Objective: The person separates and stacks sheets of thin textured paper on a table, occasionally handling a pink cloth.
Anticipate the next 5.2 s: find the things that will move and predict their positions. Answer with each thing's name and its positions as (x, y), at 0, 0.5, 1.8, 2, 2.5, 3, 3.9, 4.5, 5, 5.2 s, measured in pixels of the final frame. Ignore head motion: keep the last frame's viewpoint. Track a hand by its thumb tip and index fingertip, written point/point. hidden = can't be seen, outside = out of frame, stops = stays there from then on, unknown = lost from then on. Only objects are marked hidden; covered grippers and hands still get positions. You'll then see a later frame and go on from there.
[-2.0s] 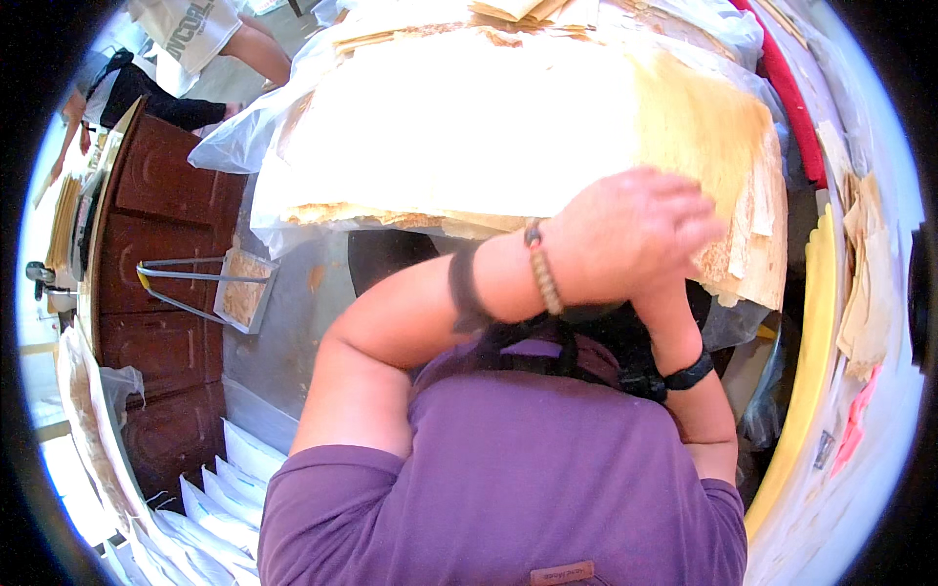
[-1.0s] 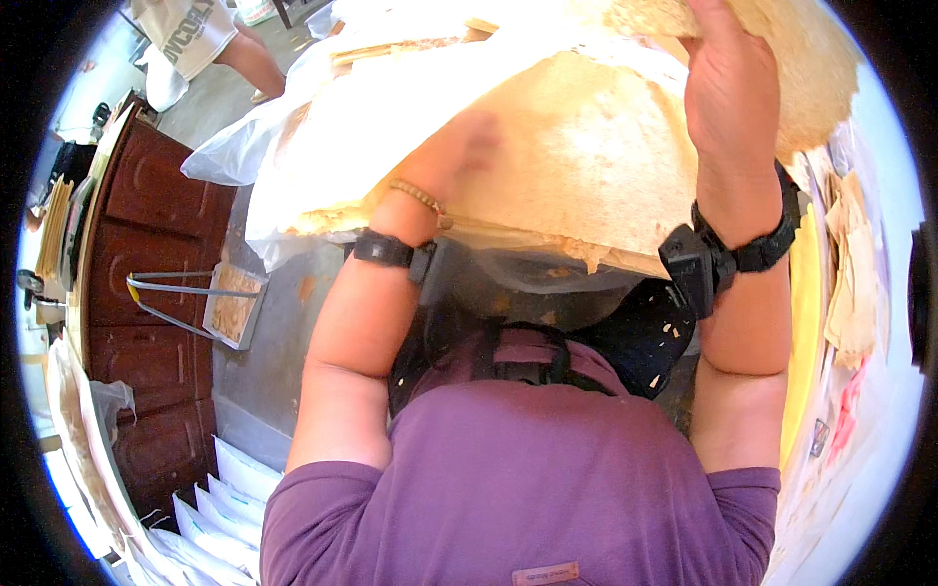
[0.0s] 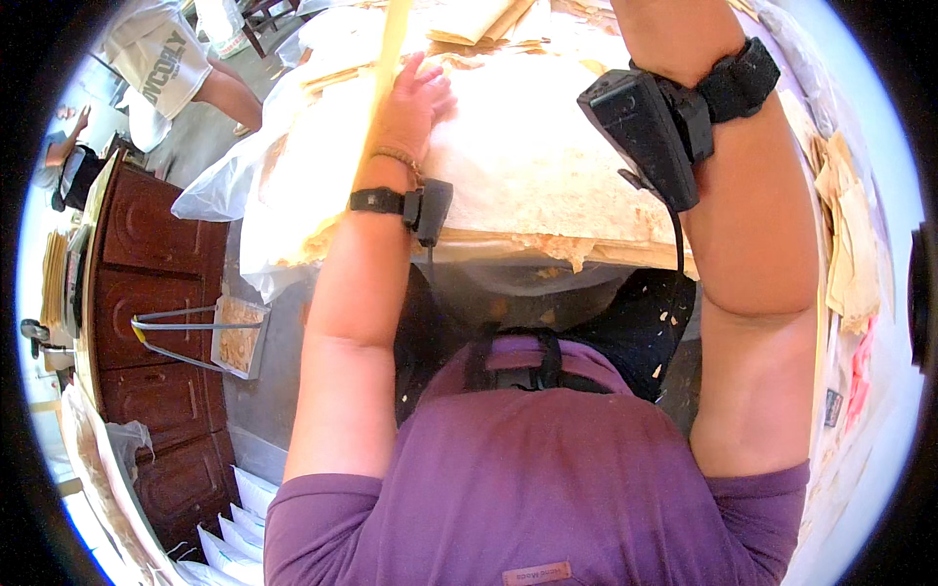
thin beige textured sheet: (393, 44) (383, 78) (530, 164) (471, 174) (463, 174) (467, 166) (464, 186) (528, 179) (576, 190) (584, 179)
left hand: (434, 75)/(425, 60) (377, 83)/(397, 79) (354, 209)/(339, 185) (349, 207)/(332, 184) (348, 210)/(325, 183) (476, 189)/(468, 138) (376, 199)/(361, 194) (537, 304)/(553, 301) (450, 228)/(512, 210) (481, 238)/(525, 221)

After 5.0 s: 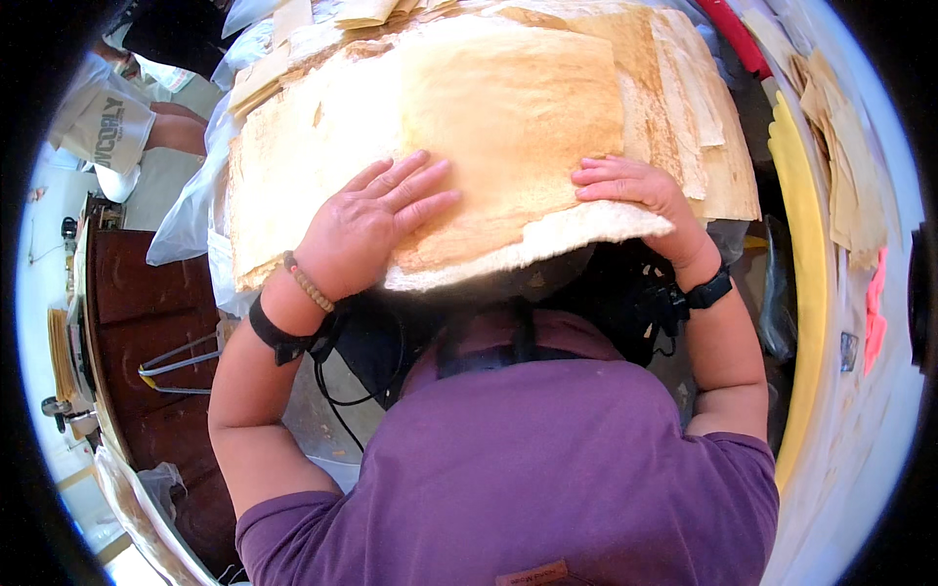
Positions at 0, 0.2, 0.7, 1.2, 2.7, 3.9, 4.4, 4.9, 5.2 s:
thin beige textured sheet: (506, 154) (514, 139) (506, 119) (512, 114) (505, 116) outside hidden hidden hidden
thin beige textured sheet: hidden hidden hidden hidden (454, 58) (454, 58) (485, 137) (459, 110) (398, 103)
left hand: (393, 218)/(452, 185) (425, 222)/(469, 195) (440, 154)/(417, 137) (498, 180)/(505, 114) (464, 168)/(470, 111) (545, 204)/(565, 163) (573, 211)/(596, 189) (483, 201)/(494, 165) (434, 240)/(421, 213)
right hand: (600, 213)/(583, 194) (604, 193)/(592, 181) (590, 132)/(605, 93) (588, 163)/(556, 125) (534, 146)/(536, 94) (711, 154)/(697, 138) (678, 191)/(657, 180) (593, 97)/(582, 143) (341, 148)/(328, 116)

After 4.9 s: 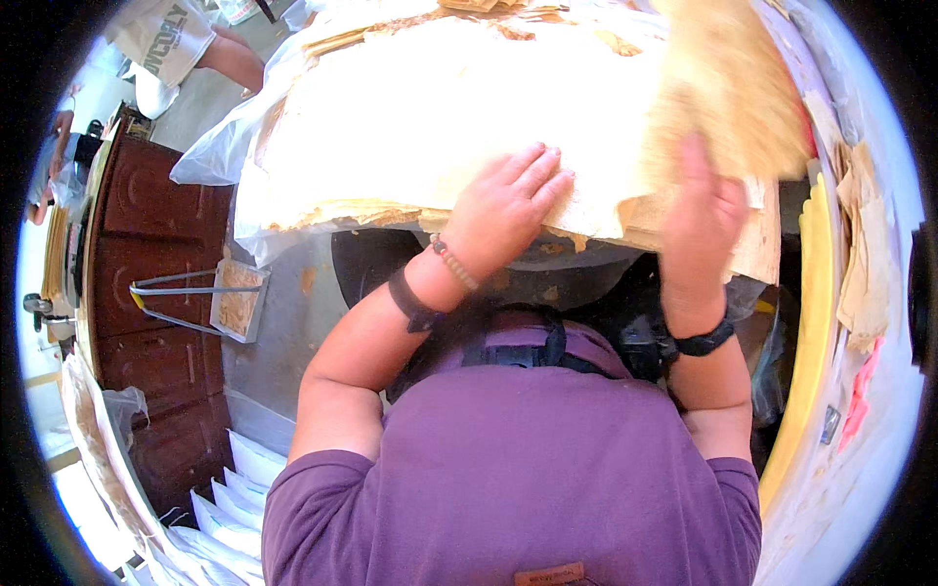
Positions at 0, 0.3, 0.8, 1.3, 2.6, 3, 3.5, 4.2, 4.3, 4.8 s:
thin beige textured sheet: (542, 110) (482, 85) (417, 117) (430, 130) (520, 116) (547, 170) (549, 178) (544, 113) (540, 115) (521, 120)
left hand: (542, 202)/(562, 170) (488, 225)/(482, 196) (336, 160)/(347, 181) (349, 174)/(354, 192) outside (443, 113)/(402, 87) (463, 223)/(510, 209) (468, 142)/(472, 130) (469, 147)/(472, 133) (453, 137)/(443, 78)
right hand: (683, 137)/(661, 173) (438, 106)/(430, 72) (372, 170)/(367, 123) (535, 108)/(565, 88) (686, 132)/(634, 108) (670, 218)/(627, 207) (644, 241)/(615, 229) (600, 192)/(594, 149) (568, 183)/(568, 133) (550, 188)/(545, 142)

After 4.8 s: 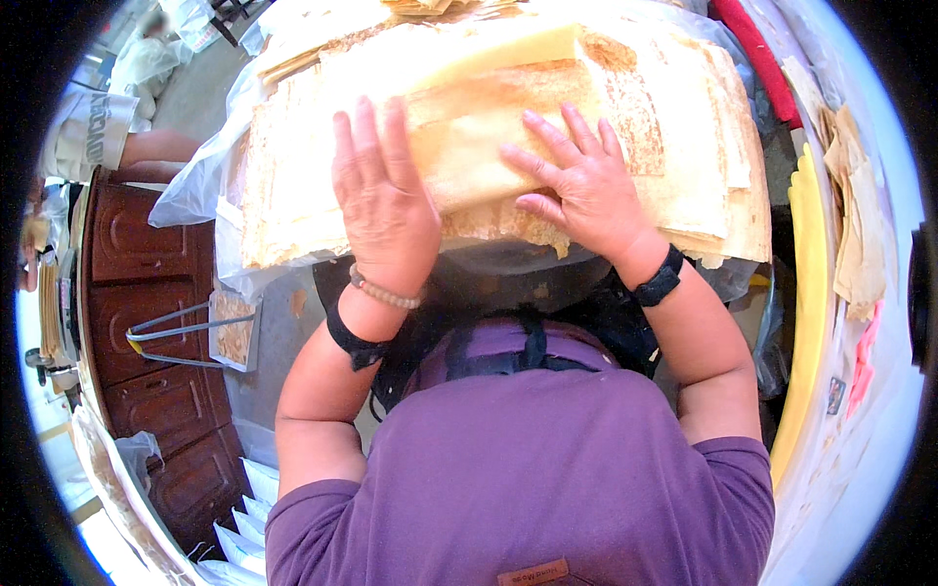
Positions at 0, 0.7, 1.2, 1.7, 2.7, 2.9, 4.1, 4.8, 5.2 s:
thin beige textured sheet: (484, 125) (494, 132) (487, 131) (457, 131) outside outside hidden hidden hidden
thin beige textured sheet: hidden hidden hidden hidden (485, 112) (485, 112) (340, 123) (514, 99) (521, 118)
left hand: (411, 157)/(391, 100) (395, 160)/(402, 150) (396, 124)/(375, 144) (381, 124)/(362, 141) outside outside (180, 161)/(186, 139) (514, 170)/(516, 121) (530, 175)/(546, 144)
right hand: (520, 194)/(509, 147) (603, 109)/(596, 103) (578, 78)/(600, 64) (476, 145)/(474, 92) unknown

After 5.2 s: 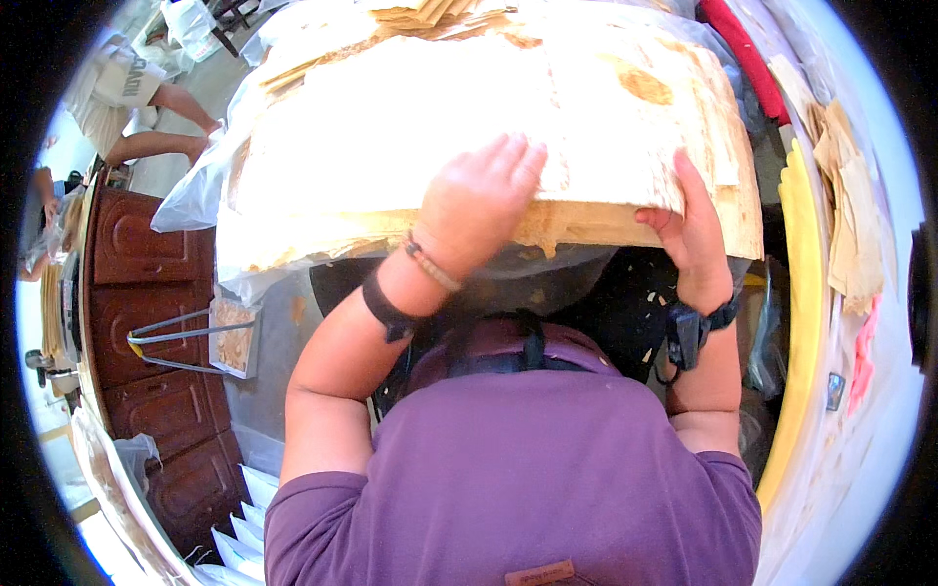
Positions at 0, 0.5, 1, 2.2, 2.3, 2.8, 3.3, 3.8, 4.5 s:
thin beige textured sheet: (513, 125) (528, 141) (509, 123) (527, 109) (526, 106) (528, 129) (528, 131) (486, 158) (531, 177)
left hand: (520, 178)/(534, 148) (555, 214)/(573, 191) (534, 188)/(556, 168) (495, 72)/(479, 16) (484, 73)/(476, 16) (511, 104)/(537, 75) (540, 108)/(531, 67) (385, 268)/(417, 214) (543, 306)/(574, 249)
right hand: (679, 153)/(653, 144) (671, 208)/(673, 191) (702, 165)/(686, 149) (514, 188)/(493, 154) (507, 192)/(489, 159) (550, 167)/(553, 124) (575, 139)/(596, 99) (592, 144)/(574, 123) (608, 238)/(580, 219)

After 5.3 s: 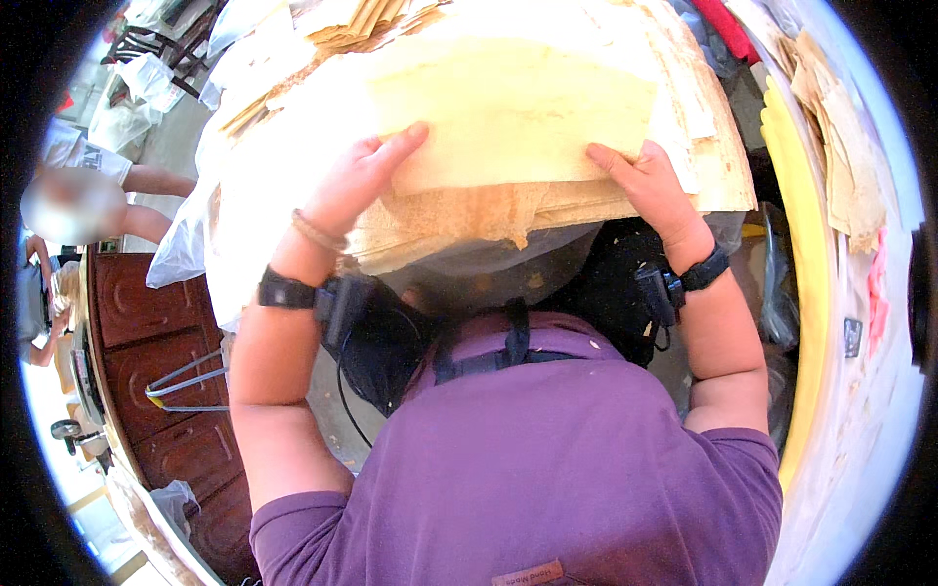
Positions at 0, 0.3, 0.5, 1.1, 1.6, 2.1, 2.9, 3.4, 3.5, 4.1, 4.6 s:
thin beige textured sheet: (513, 117) (511, 118) (507, 121) (525, 111) (522, 104) (544, 106) (526, 51) outside outside outside outside
left hand: (423, 138)/(430, 139) (449, 132)/(424, 140) (445, 134)/(409, 142) (461, 170)/(486, 117) (423, 95)/(410, 112) (540, 149)/(535, 83) (445, 85)/(482, 51) (383, 14)/outside (341, 11)/outside (504, 266)/(528, 241) (529, 278)/(549, 260)
right hand: (590, 146)/(584, 137) (586, 153)/(597, 129) (578, 154)/(598, 98) (595, 163)/(568, 128) (609, 94)/(612, 104) (607, 94)/(618, 96) (633, 99)/(627, 69) (619, 108)/(611, 86) (602, 101)/(594, 83) (777, 138)/(773, 127) (864, 242)/(863, 245)

